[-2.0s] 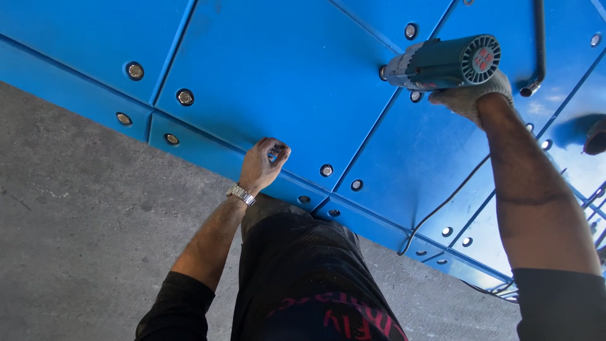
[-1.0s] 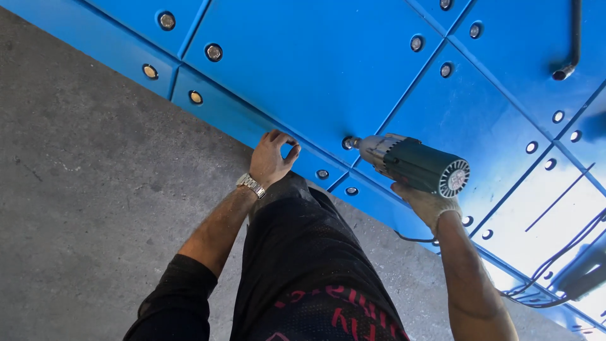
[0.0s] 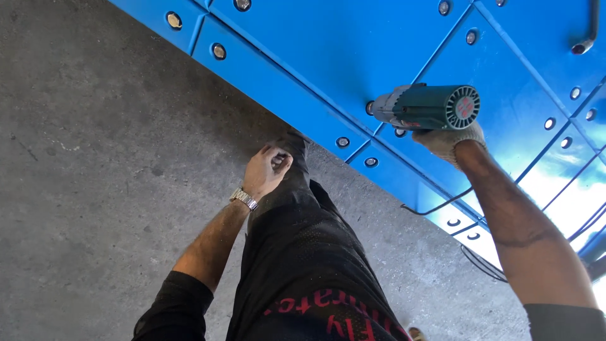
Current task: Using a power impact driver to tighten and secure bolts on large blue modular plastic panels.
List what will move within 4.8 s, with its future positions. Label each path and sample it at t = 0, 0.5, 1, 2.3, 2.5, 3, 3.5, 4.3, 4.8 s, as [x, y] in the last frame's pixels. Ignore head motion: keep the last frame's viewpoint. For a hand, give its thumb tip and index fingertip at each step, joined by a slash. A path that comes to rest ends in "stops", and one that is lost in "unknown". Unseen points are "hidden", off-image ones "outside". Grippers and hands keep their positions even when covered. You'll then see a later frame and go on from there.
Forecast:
green and silver corded impact driver: [426, 107] [416, 108] [415, 108] [420, 135] [416, 134] [423, 208] [357, 236] [347, 230] [328, 227]
left hand: [292, 160]/[285, 159] [293, 160]/[286, 159] [293, 161]/[286, 159] [294, 164]/[287, 162] [302, 169]/[296, 163] [319, 154]/[344, 137] [323, 168]/[347, 147] [325, 173]/[348, 147] [327, 176]/[346, 146]
right hand: [414, 137]/[421, 120] [409, 142]/[421, 122] [414, 146]/[424, 127] [416, 160]/[427, 137] [418, 158]/[436, 144] [399, 215]/[415, 188] [348, 237]/[359, 227] [333, 240]/[335, 225] [348, 229]/[351, 227]

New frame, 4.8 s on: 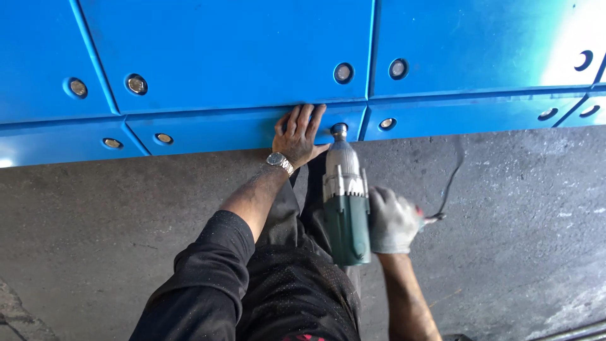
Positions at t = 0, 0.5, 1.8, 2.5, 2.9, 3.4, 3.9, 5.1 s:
green and silver corded impact driver: [347, 201] [355, 199] [344, 198] [343, 192] [343, 190] [339, 221] [341, 216] [329, 205]
left hand: [331, 143]/[323, 107] [329, 142]/[324, 109] [319, 140]/[317, 105] [317, 139]/[312, 103] [309, 137]/[303, 99] [199, 148]/[168, 108] [271, 153]/[264, 111] [294, 161]/[287, 128]
right hand: [370, 193]/[373, 189] [355, 200]/[363, 194] [353, 198]/[362, 185] [362, 193]/[363, 178] [367, 186]/[362, 176] [355, 221]/[351, 211] [353, 217]/[349, 213] [350, 209]/[351, 196]

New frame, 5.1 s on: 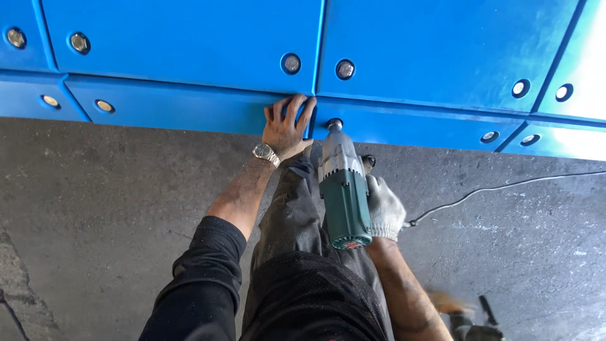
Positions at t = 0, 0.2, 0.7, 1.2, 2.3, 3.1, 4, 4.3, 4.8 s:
green and silver corded impact driver: [344, 189] [343, 187] [340, 187] [378, 180] [421, 85] [411, 38] [454, 28] [446, 34] [430, 48]
left hand: [311, 139]/[314, 99] [311, 140]/[314, 100] [310, 139]/[312, 100] [316, 134]/[318, 93] [316, 138]/[320, 95] [322, 130]/[322, 84] [331, 127]/[336, 80] [332, 127]/[336, 80] [320, 125]/[325, 83]
right hand: [366, 196]/[369, 183] [363, 190]/[368, 176] [367, 186]/[366, 174] [391, 187]/[398, 165] [414, 114]/[421, 92] [430, 56]/[448, 37] [456, 91]/[470, 67] [461, 72]/[476, 45] [464, 75]/[478, 53]

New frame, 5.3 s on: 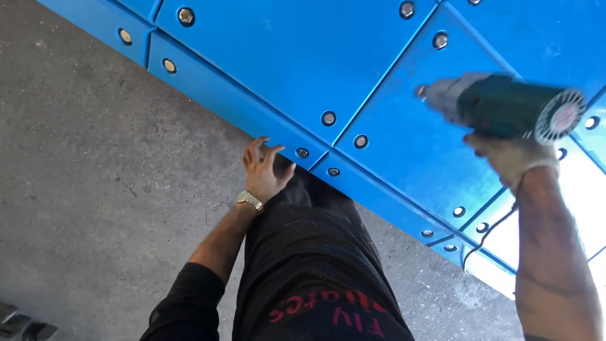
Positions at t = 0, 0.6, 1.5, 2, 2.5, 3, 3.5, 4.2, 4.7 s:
green and silver corded impact driver: [505, 106] [489, 106] [471, 104] [474, 103] [474, 108] [467, 101] [513, 89] [477, 69] [482, 59]
left hand: [294, 168]/[282, 149] [289, 167]/[283, 152] [541, 145]/[551, 120] [550, 136]/[563, 108] [548, 138]/[559, 115] [553, 131]/[559, 101] [454, 204]/[457, 187] [373, 182]/[370, 172] [371, 183]/[366, 175]
right hand: [465, 144]/[470, 129] [448, 138]/[459, 133] [438, 119]/[453, 92] [511, 89]/[474, 78] [525, 98]/[484, 89] [515, 102]/[516, 92] [459, 130]/[470, 134] [453, 106]/[469, 101] [448, 96]/[465, 97]

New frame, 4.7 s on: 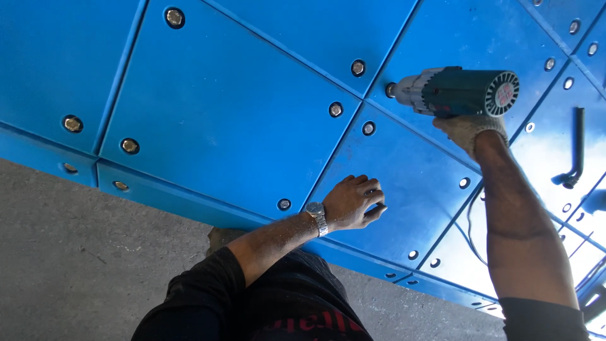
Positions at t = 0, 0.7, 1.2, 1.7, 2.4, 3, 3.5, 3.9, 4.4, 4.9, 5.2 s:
green and silver corded impact driver: [457, 92] [471, 93] [469, 98] [468, 96] [464, 75] [450, 55] [448, 55] [454, 61] [451, 54] stops
left hand: [382, 210]/[376, 203] [369, 201]/[361, 197] [361, 198]/[353, 193] [354, 192]/[346, 187] [342, 185]/[333, 182] [335, 184]/[328, 181] [334, 182]/[327, 180] [333, 180]/[326, 178] [332, 178]/[325, 176] stops
right hand: [434, 124]/[446, 123] [449, 128]/[460, 127] [446, 131]/[458, 131] [453, 133]/[460, 128] [438, 119]/[446, 114] [435, 98]/[444, 87] [429, 94]/[439, 90] [436, 100]/[448, 90] [433, 95]/[447, 92] [435, 91]/[448, 69] [436, 95]/[456, 77]

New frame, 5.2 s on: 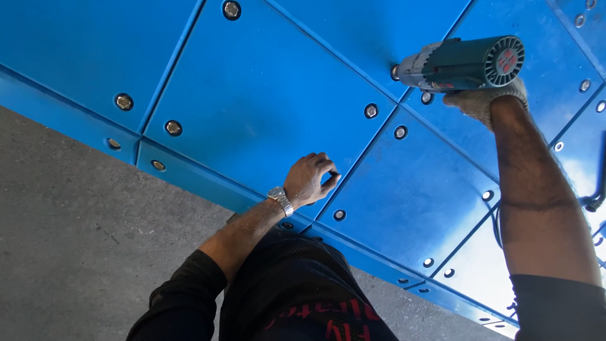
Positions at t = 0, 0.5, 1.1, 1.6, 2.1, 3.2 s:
green and silver corded impact driver: [462, 64] [508, 78] [445, 99] [437, 91] [425, 92] [460, 88]
right hand: [445, 105]/[466, 89] [477, 127]/[489, 111] [430, 140]/[438, 135] [432, 125]/[438, 102] [420, 120]/[430, 101] [449, 123]/[462, 99]

